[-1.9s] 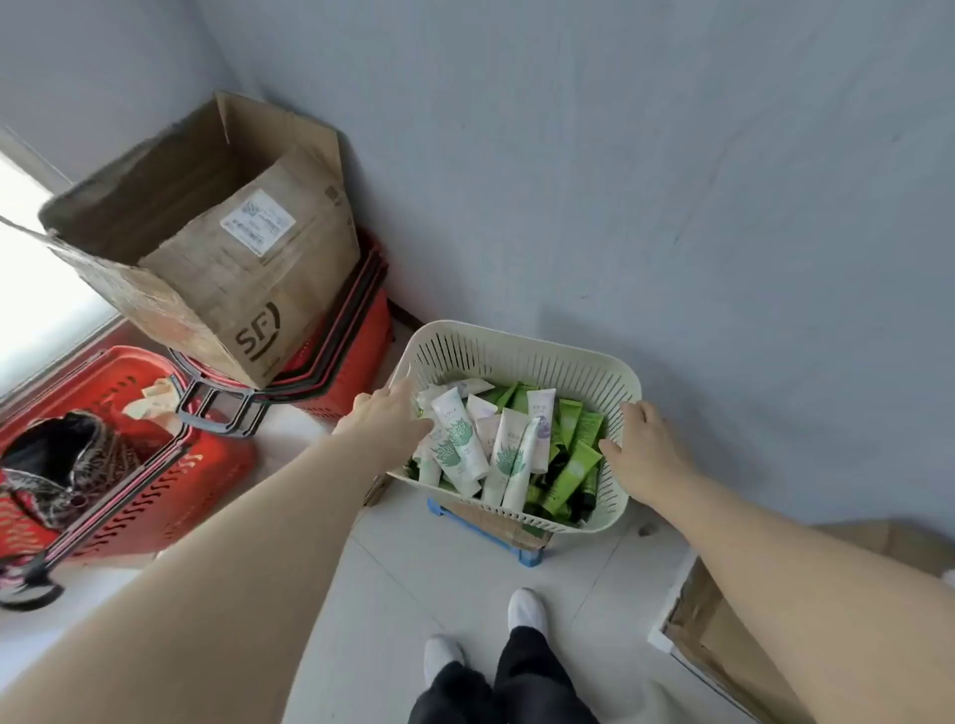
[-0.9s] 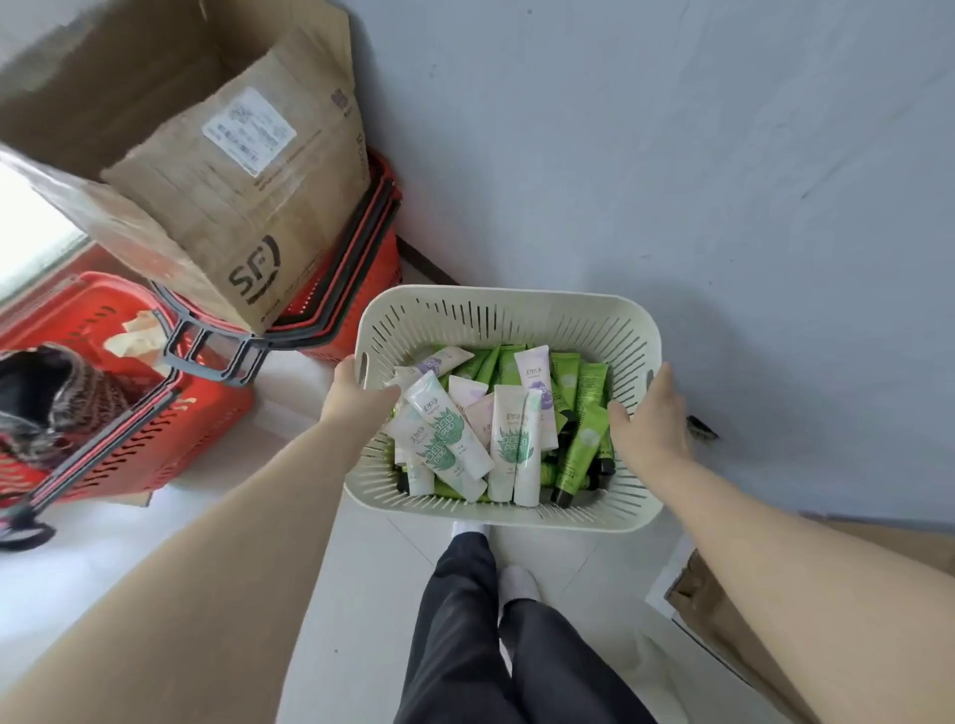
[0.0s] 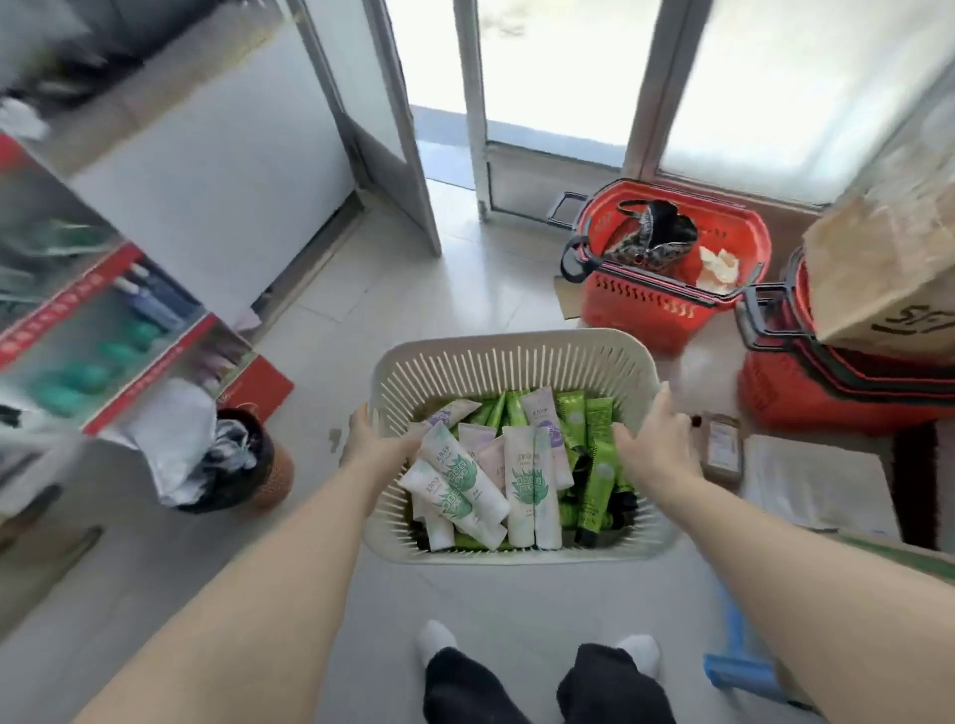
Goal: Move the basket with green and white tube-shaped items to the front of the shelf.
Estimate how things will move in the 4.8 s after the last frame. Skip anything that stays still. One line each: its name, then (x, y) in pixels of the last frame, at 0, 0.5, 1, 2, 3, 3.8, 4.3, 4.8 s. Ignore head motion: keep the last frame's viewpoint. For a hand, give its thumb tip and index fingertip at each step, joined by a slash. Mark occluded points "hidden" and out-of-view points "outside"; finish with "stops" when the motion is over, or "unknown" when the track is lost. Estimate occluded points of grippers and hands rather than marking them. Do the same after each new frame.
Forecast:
pale slotted plastic basket: (516, 446) (198, 520) outside outside outside outside outside outside
left hand: (431, 430)/(367, 404) (65, 574)/(22, 577) outside outside outside outside outside outside
right hand: (617, 423)/(670, 380) (258, 447)/(279, 392) (36, 462)/(46, 413) outside outside outside outside outside

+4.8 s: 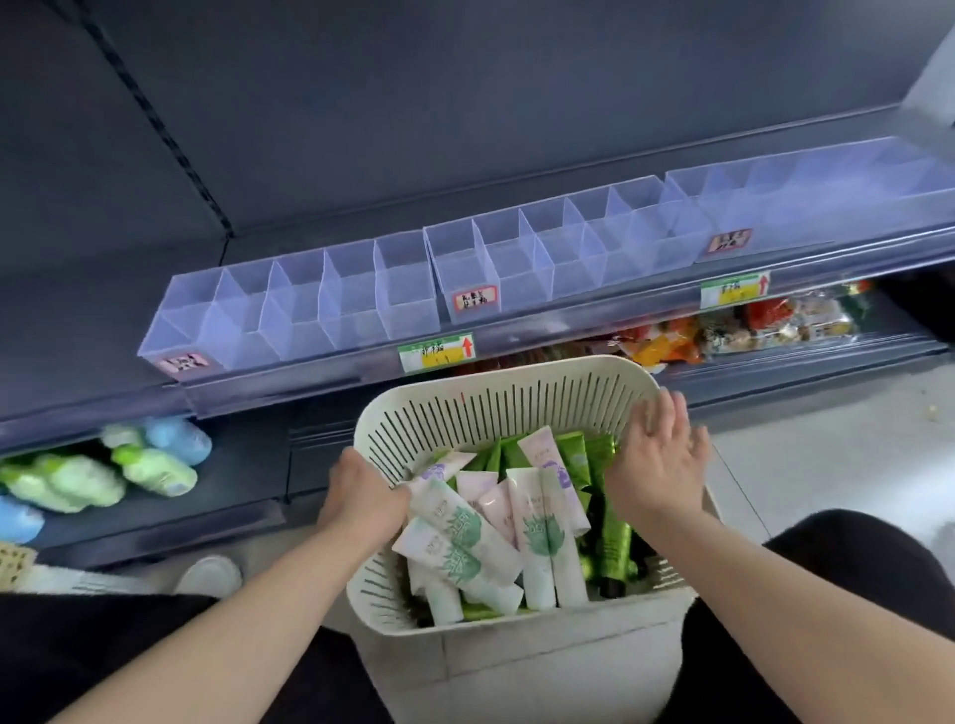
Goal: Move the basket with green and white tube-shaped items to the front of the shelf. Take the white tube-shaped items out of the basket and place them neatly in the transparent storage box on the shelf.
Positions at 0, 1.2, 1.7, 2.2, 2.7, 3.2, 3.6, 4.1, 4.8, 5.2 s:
white tube with green label: (533, 536) (533, 536) (533, 536) (533, 536) (539, 537) (541, 519) (412, 361) (273, 193) (346, 228) (347, 235)
white tube with green label: (563, 536) (563, 536) (563, 536) (563, 536) (578, 497) (597, 466) (515, 379) (390, 181) (417, 230) (415, 231)
left hand: (402, 481)/(367, 464) (351, 345)/(329, 293) (389, 367)/(394, 322) (440, 458)/(446, 444) (525, 469)/(515, 460) (541, 465)/(535, 461) (370, 329)/(392, 316) (217, 188)/(236, 165) (317, 190)/(335, 180) (319, 183)/(328, 157)
right hand: (625, 458)/(646, 393) (480, 340)/(455, 269) (498, 385)/(465, 339) (551, 480)/(539, 454) (580, 450)/(565, 439) (605, 423)/(586, 416) (531, 320)/(508, 313) (410, 133)/(391, 126) (419, 207)/(399, 159) (414, 193)/(390, 148)

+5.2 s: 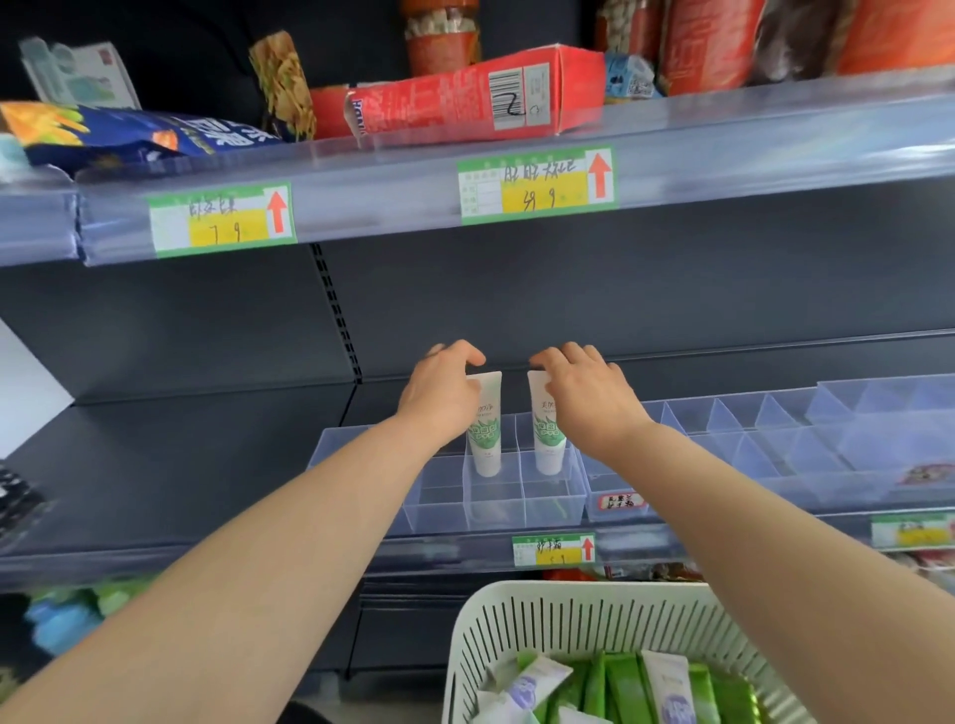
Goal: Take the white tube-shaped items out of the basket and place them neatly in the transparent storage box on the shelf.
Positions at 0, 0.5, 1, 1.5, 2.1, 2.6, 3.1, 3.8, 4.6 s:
white tube with green label: outside outside outside outside outside outside (549, 583) (428, 428) (434, 423)
white tube with green label: outside outside outside outside outside outside (434, 545) (366, 405) (381, 450)
left hand: (467, 373)/(478, 351) (506, 455)/(514, 430) (507, 642)/(519, 620) (473, 650)/(495, 627) outside outside (384, 501)/(413, 494) (324, 371)/(347, 364) (357, 396)/(389, 364)
right hand: (554, 391)/(537, 350) (597, 486)/(561, 444) outside/(561, 689) outside/(514, 687) outside/(617, 720) (672, 714)/(648, 674) (575, 545)/(547, 512) (438, 390)/(416, 370) (474, 428)/(432, 387)

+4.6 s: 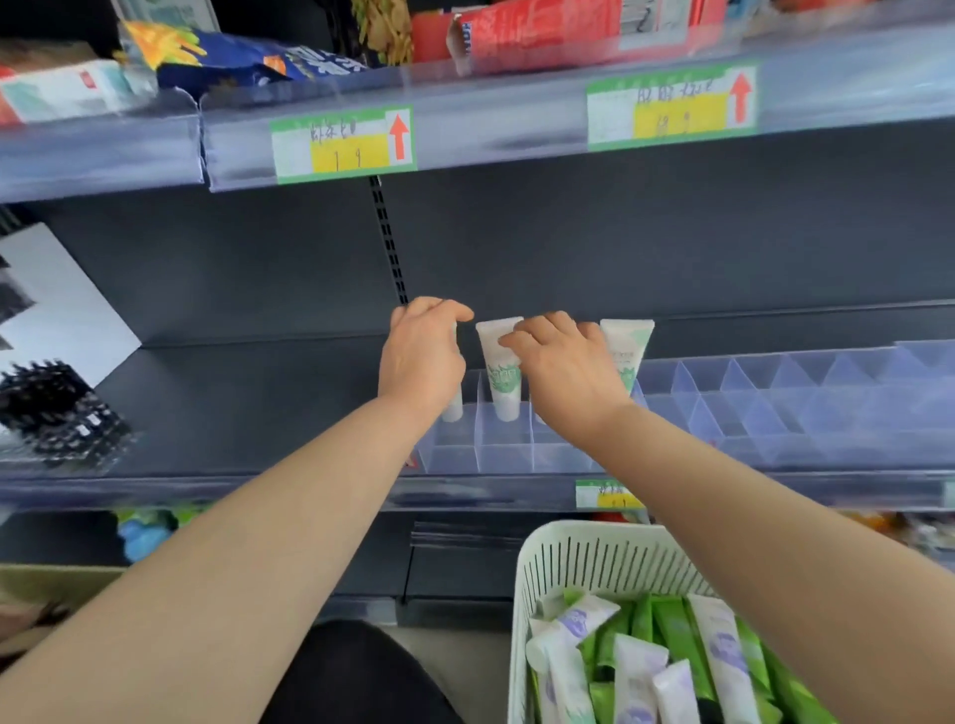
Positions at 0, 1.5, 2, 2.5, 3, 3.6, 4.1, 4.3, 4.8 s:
white tube with green label: (452, 391) (439, 363) stops
white tube with green label: (569, 687) outside outside outside (561, 532) (378, 353) (399, 370) (395, 351) (395, 351)
white tube with purple label: (637, 684) outside outside outside (657, 580) (481, 388) (468, 369) (422, 366) (393, 401)
left hand: (434, 336)/(464, 306) (572, 677)/(570, 637) (569, 722)/(572, 641) (595, 674)/(600, 663) (530, 474)/(538, 471) (330, 320)/(348, 309) (371, 327)/(393, 314) (335, 339)/(347, 306) (316, 366)/(326, 336)
right hand: (547, 371)/(506, 331) (697, 667)/(653, 623) (680, 674)/(650, 629) (697, 685)/(668, 654) (671, 535)/(649, 502) (510, 345)/(487, 328) (486, 328)/(467, 316) (439, 323)/(423, 310) (399, 363)/(383, 344)

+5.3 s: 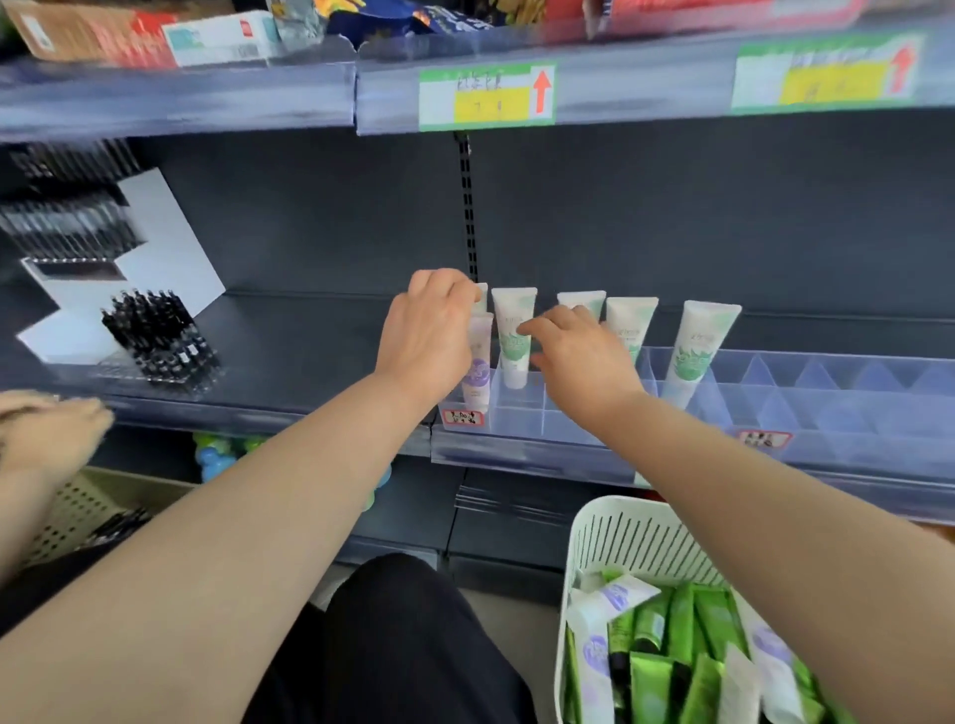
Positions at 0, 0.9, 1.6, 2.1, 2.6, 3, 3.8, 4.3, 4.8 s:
white tube with purple label: (610, 602) (639, 593) (605, 618) (644, 569) (554, 354) (534, 336) (520, 376) (530, 374) (530, 374)
white tube with purple label: (739, 687) (739, 687) (783, 677) (782, 611) (680, 441) (624, 365) (585, 366) (586, 378) (591, 368)
left hand: (444, 326)/(469, 291) (641, 591)/(651, 582) (629, 630)/(618, 606) (674, 552)/(670, 532) (558, 314)/(573, 310) (527, 287)/(540, 285) (519, 311)/(545, 287) (547, 338)/(585, 319) (654, 499)/(684, 493)
right hand: (547, 353)/(525, 321) (787, 681)/(716, 620) (776, 625)/(768, 617) (774, 568)/(760, 555) (687, 397)/(673, 384) (639, 315)/(628, 302) (594, 325)/(586, 307) (602, 336)/(588, 311) (770, 516)/(740, 486)

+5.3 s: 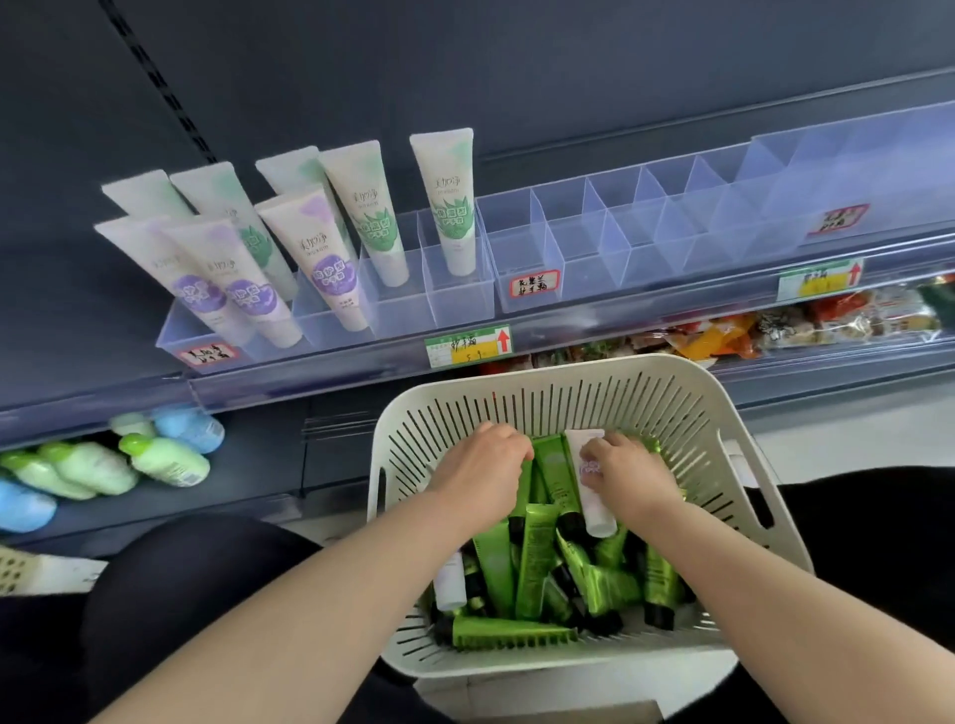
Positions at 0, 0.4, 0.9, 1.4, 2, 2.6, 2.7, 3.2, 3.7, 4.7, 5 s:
white tube with purple label: (449, 575) (448, 565) (446, 561) (447, 564) (455, 550) (410, 294) (390, 228) (381, 244) (372, 250) (366, 240) (366, 240)
white tube with purple label: (591, 481) (595, 500) (606, 521) (611, 525) (587, 510) (535, 339) (522, 295) (475, 199) (441, 227) (451, 231) (451, 231)
left hand: (514, 460)/(535, 444) (482, 474)/(501, 456) (444, 494)/(455, 483) (444, 508)/(455, 480) (441, 494)/(453, 488) (359, 243)/(394, 214) (333, 202)/(378, 158) (336, 223)/(369, 189) (343, 225)/(365, 179) (391, 331)/(412, 279) (371, 368)/(380, 277)
right hand: (584, 469)/(582, 449) (586, 490)/(582, 446) (577, 436)/(564, 435) (600, 486)/(590, 437) (580, 477)/(555, 466) (546, 286)/(513, 261) (535, 258)/(505, 215) (486, 166)/(472, 108) (444, 197)/(423, 141) (493, 304)/(445, 252) (493, 338)/(451, 272)

